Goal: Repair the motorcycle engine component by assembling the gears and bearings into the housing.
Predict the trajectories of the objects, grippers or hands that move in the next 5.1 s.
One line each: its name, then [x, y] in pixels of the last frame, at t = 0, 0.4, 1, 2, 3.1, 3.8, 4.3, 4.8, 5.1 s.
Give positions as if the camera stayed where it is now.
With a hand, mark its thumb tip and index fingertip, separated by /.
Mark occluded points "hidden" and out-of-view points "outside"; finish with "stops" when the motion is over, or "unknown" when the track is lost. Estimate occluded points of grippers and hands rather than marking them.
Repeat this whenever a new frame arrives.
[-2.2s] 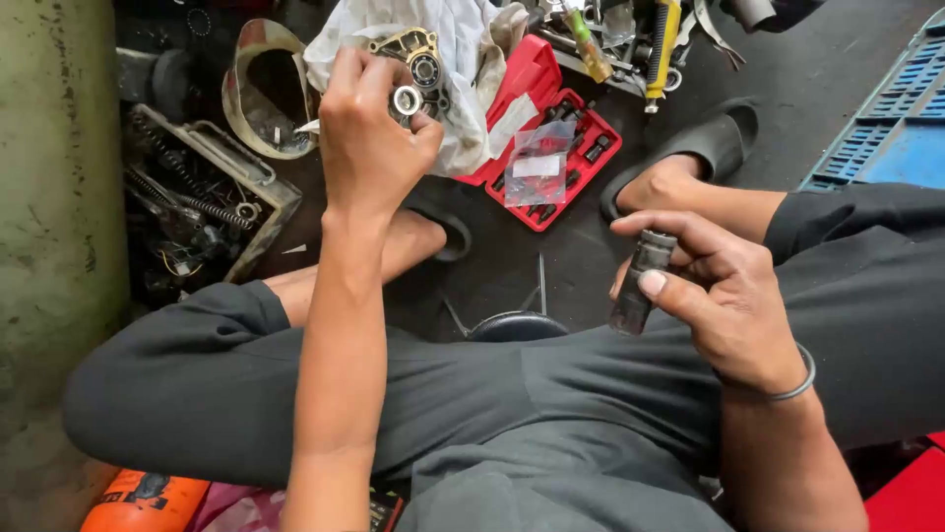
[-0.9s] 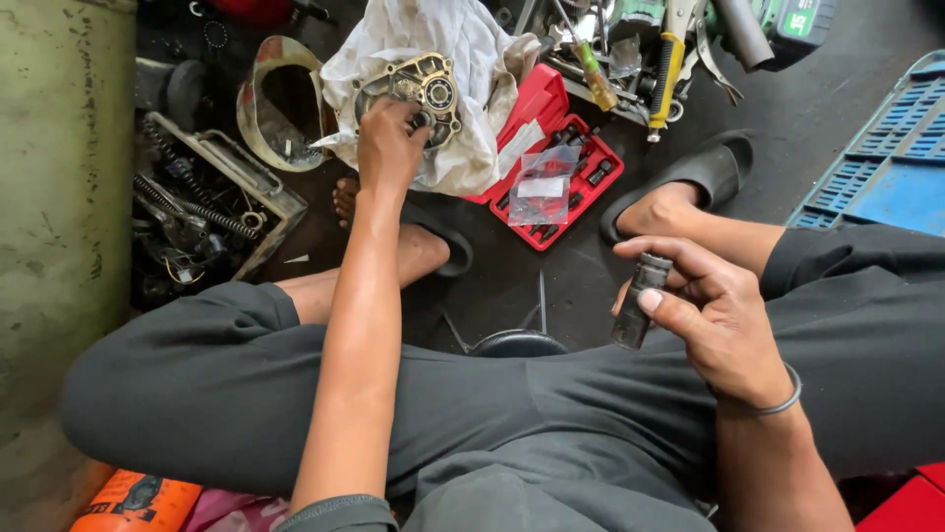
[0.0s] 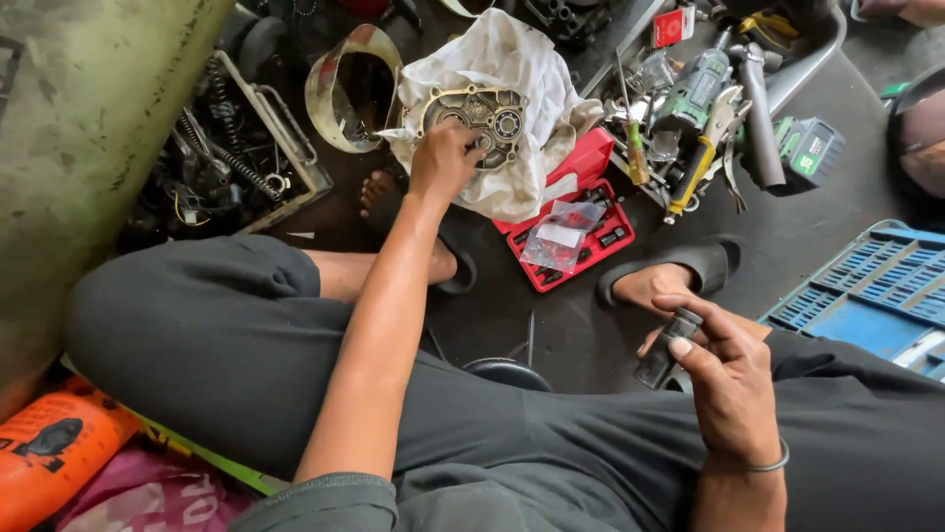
small steel ball bearing: [481, 143] [483, 143] [485, 142] hidden [488, 149] hidden hidden [502, 154] [502, 154]
dark deep socket: [666, 349] [663, 347] [646, 335] [647, 331] [651, 342] [648, 338] [649, 331] [644, 257] [571, 261]
left hand: [485, 151]/[481, 134] [482, 148]/[477, 142] [490, 152]/[482, 149] [485, 151]/[483, 153] [490, 159]/[481, 144] [499, 174]/[497, 151] [488, 160]/[490, 145] [597, 321]/[623, 262] [578, 279]/[583, 255]
right hand: [671, 339]/[660, 300] [664, 340]/[655, 300] [649, 325]/[636, 291] [649, 323]/[636, 290] [656, 330]/[642, 300] [650, 328]/[640, 295] [653, 322]/[642, 288] [623, 272]/[648, 240] [599, 287]/[613, 246]

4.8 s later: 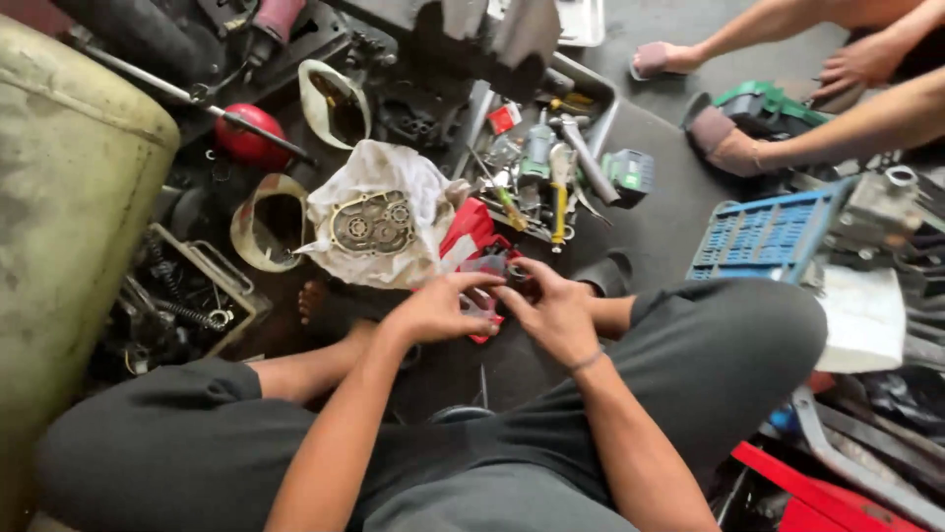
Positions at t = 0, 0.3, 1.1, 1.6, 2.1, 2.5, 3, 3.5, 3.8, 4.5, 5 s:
dark deep socket: [509, 276] [462, 298] [382, 243] stops
metal-handled hammer: [586, 157] [586, 157] [586, 157] [586, 157] [586, 157] [586, 157] [586, 157] [586, 142] [592, 142] [444, 280] [394, 282]
left hand: [492, 337]/[501, 287] [479, 313]/[477, 293] [392, 243]/[380, 229] [398, 243]/[382, 230] [395, 246]/[384, 230] [396, 244]/[385, 232] [396, 246]/[385, 231] [397, 237]/[389, 227] stops
right hand: [498, 292]/[509, 263] [482, 308]/[481, 275] [525, 322]/[525, 297] [520, 332]/[521, 310] [521, 336]/[519, 312] [520, 335]/[515, 311] [524, 309]/[527, 292] [584, 145]/[603, 150] [576, 143]/[600, 156] [446, 295]/[448, 271] [394, 294]/[395, 274]

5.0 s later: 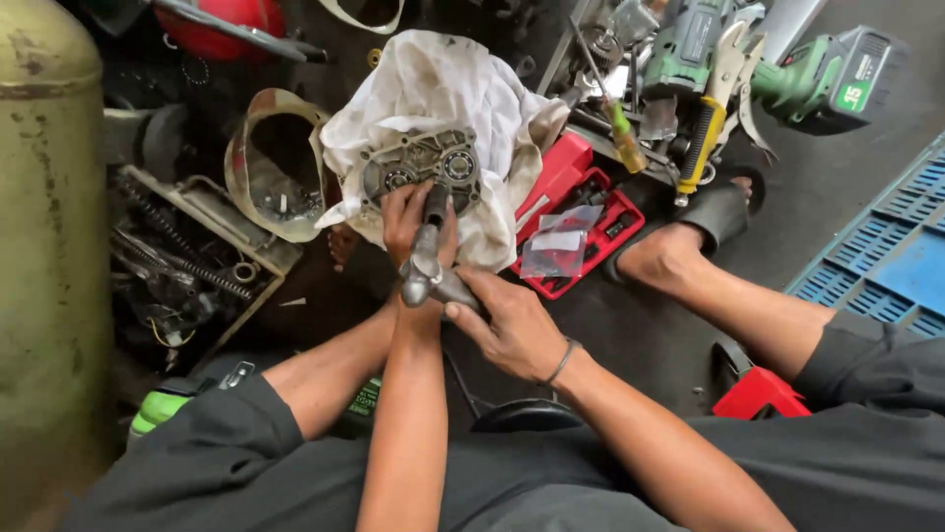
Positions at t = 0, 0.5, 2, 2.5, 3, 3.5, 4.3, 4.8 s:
metal-handled hammer: [447, 287] [449, 272] [442, 298] [443, 277] [453, 270] [458, 268] [456, 277] [453, 283]
right hand: [448, 311]/[449, 272] [453, 297]/[452, 264] [444, 319]/[444, 279] [447, 303]/[443, 273] [455, 288]/[458, 258] [458, 286]/[458, 260] [454, 293]/[454, 265] [452, 302]/[452, 273]

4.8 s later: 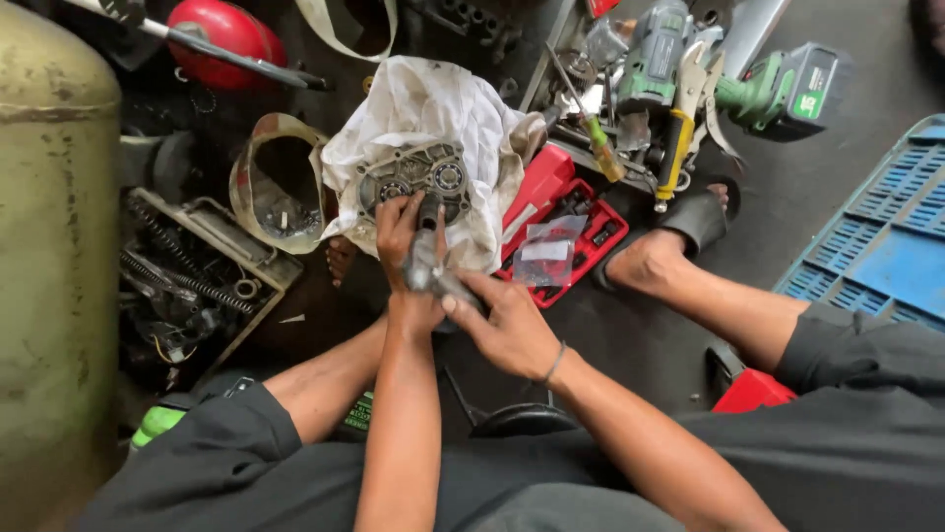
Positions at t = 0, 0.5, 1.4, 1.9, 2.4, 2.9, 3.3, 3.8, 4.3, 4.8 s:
dark deep socket: [428, 211] [429, 208] [428, 210] [432, 214] [415, 214] [409, 218] [426, 210] [429, 210] [427, 208] [432, 215]
metal-handled hammer: [444, 281] [450, 268] [443, 284] [449, 275] [447, 301] [464, 308] [463, 303] [462, 298] [459, 299] [466, 307]
right hand: [445, 303]/[445, 277] [449, 287]/[452, 266] [443, 307]/[445, 281] [448, 292]/[451, 273] [454, 327]/[446, 298] [471, 328]/[466, 305] [469, 323]/[465, 301] [468, 321]/[464, 297] [466, 320]/[463, 296] [467, 324]/[462, 310]

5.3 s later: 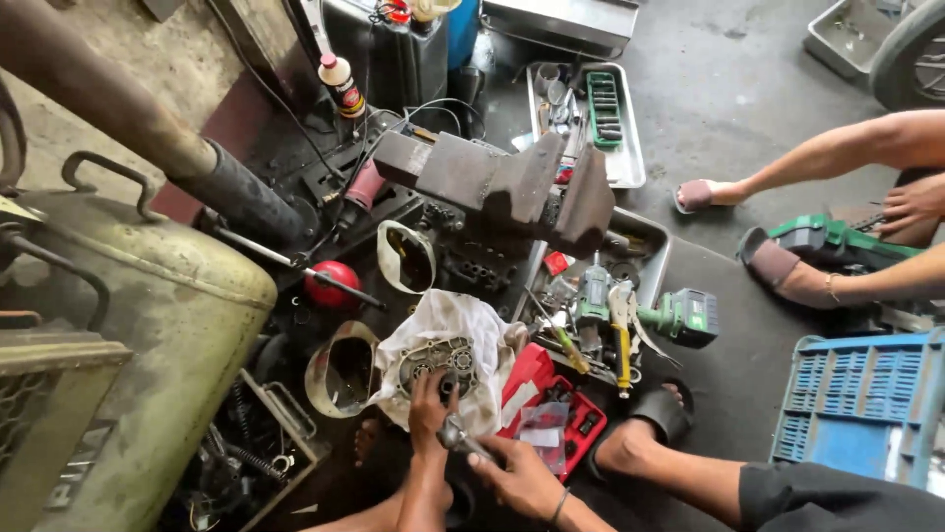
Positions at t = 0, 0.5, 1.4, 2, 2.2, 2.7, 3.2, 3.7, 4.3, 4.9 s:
metal-handled hammer: [467, 443] [462, 455] [456, 459] [455, 423] [455, 421] [455, 419] [452, 428] [451, 428] [453, 428] [442, 446]
right hand: [470, 457]/[461, 450] [463, 467]/[463, 471] [464, 491]/[462, 459] [452, 442]/[459, 425] [451, 441]/[460, 425] [455, 439]/[461, 424] [452, 450]/[461, 434] [453, 450]/[460, 432] [453, 449]/[461, 433] [446, 469]/[453, 452]

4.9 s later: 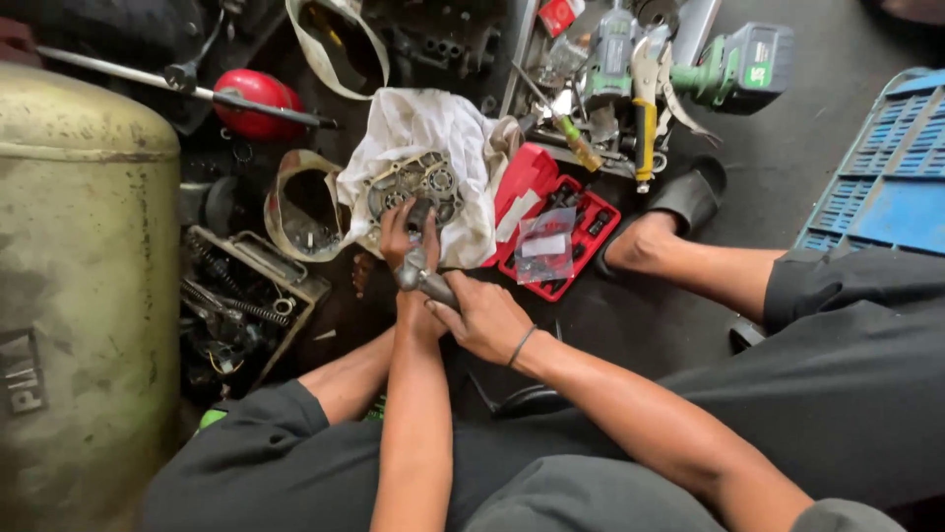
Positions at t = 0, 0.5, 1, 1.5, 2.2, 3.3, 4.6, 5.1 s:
dark deep socket: [418, 216] [424, 213] [427, 210] [428, 208] [424, 213] [426, 213] [426, 212] [391, 217]
metal-handled hammer: [431, 284] [440, 272] [436, 261] [440, 256] [426, 280] [435, 276] [432, 267] [431, 296]
left hand: [433, 206]/[414, 196] [437, 203]/[422, 196] [440, 204]/[423, 196] [445, 204]/[422, 196] [442, 205]/[422, 198] [441, 205]/[424, 197] [442, 206]/[421, 198] [410, 205]/[393, 201]
right hand: [437, 307]/[444, 286] [443, 294]/[450, 274] [439, 283]/[447, 266] [439, 277]/[450, 262] [431, 304]/[441, 287] [438, 299]/[447, 286] [435, 291]/[445, 273] [438, 320]/[442, 298]

